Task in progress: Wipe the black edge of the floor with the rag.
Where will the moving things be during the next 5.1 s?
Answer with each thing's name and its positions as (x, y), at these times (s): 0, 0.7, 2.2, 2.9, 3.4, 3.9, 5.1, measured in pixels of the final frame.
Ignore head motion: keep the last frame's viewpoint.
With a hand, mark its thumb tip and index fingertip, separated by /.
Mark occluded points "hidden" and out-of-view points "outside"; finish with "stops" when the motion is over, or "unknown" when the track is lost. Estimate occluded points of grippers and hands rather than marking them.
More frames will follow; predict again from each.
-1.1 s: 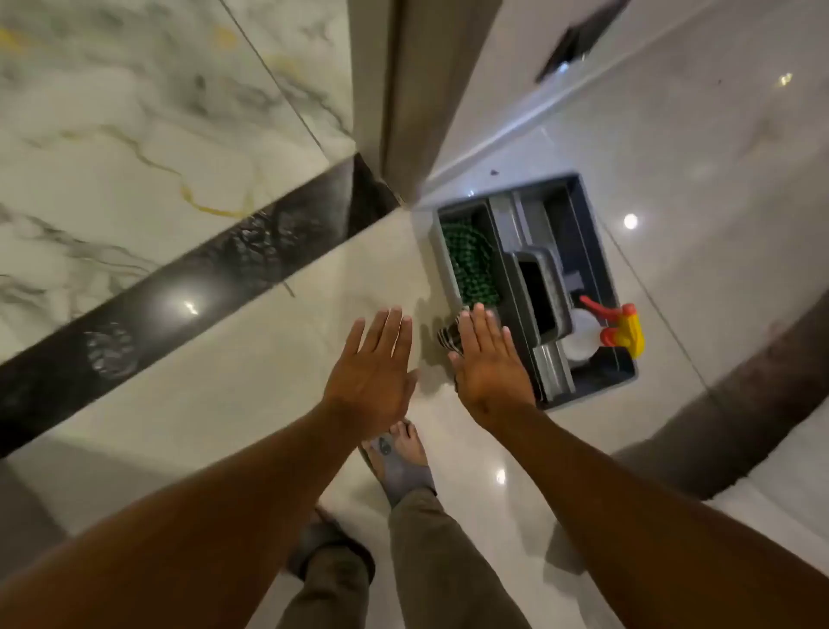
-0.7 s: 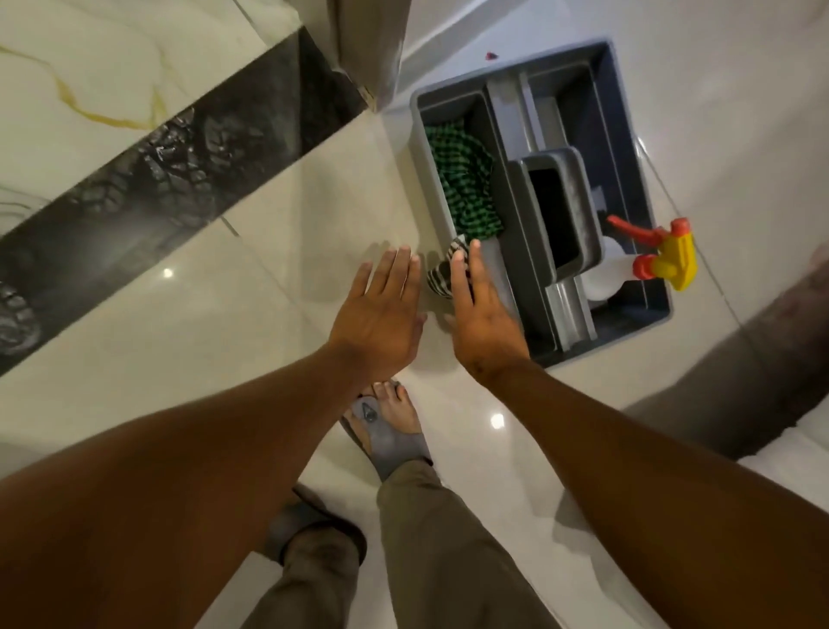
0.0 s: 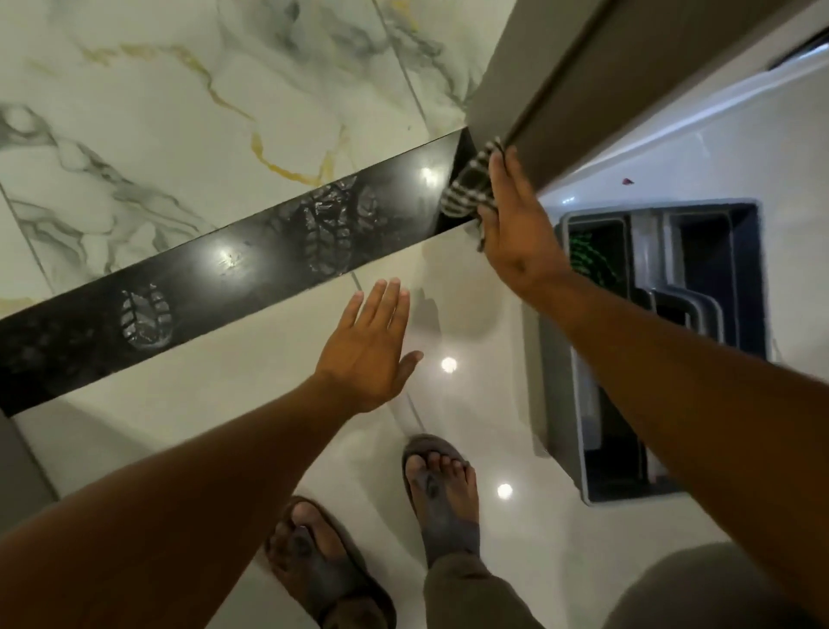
black and white striped rag: (471, 189) (390, 203) (392, 189) (402, 185) (434, 164) (334, 215) (179, 300)
left hand: (420, 346)/(402, 286) (374, 358)/(365, 304) (370, 359)/(358, 305) (329, 382)/(309, 329) (329, 383)/(308, 329) (278, 397)/(245, 351) (168, 429)/(96, 424)
right hand: (485, 207)/(498, 152) (377, 228)/(391, 182) (376, 204)/(391, 164) (375, 183)/(415, 164) (419, 167)/(448, 140) (328, 231)/(333, 195) (190, 326)/(163, 290)

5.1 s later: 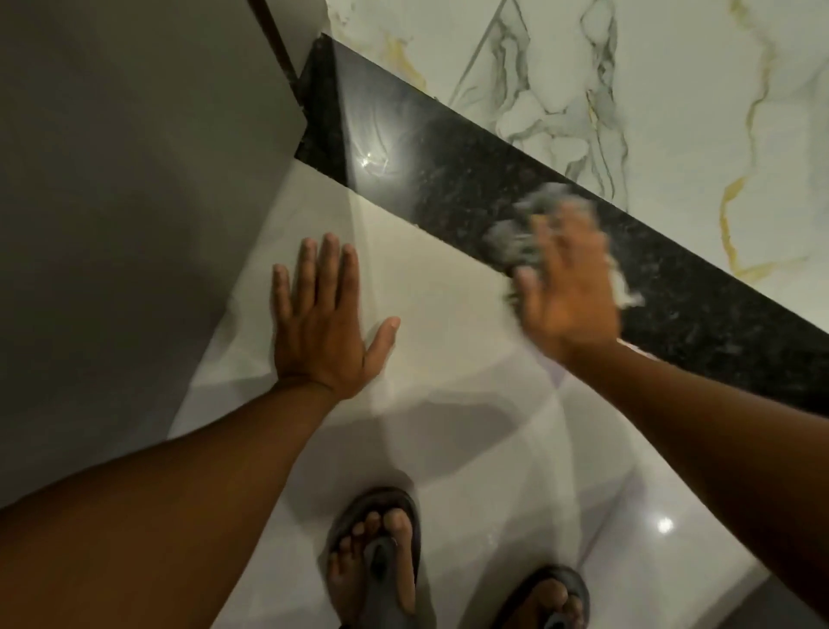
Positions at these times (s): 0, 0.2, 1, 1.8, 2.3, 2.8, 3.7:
black and white striped rag: (551, 240) (628, 268) (341, 68) (399, 195) (408, 133) (551, 246) outside
left hand: (387, 319)/(342, 246) (385, 318)/(339, 245) (389, 319)/(344, 244) (399, 337)/(352, 266) (389, 318)/(331, 245) (479, 365)/(446, 283) (778, 622)/(800, 514)
right hand: (527, 269)/(544, 215) (595, 243)/(643, 260) (334, 108)/(340, 47) (390, 240)/(365, 193) (393, 175)/(392, 112) (526, 276)/(536, 228) outside

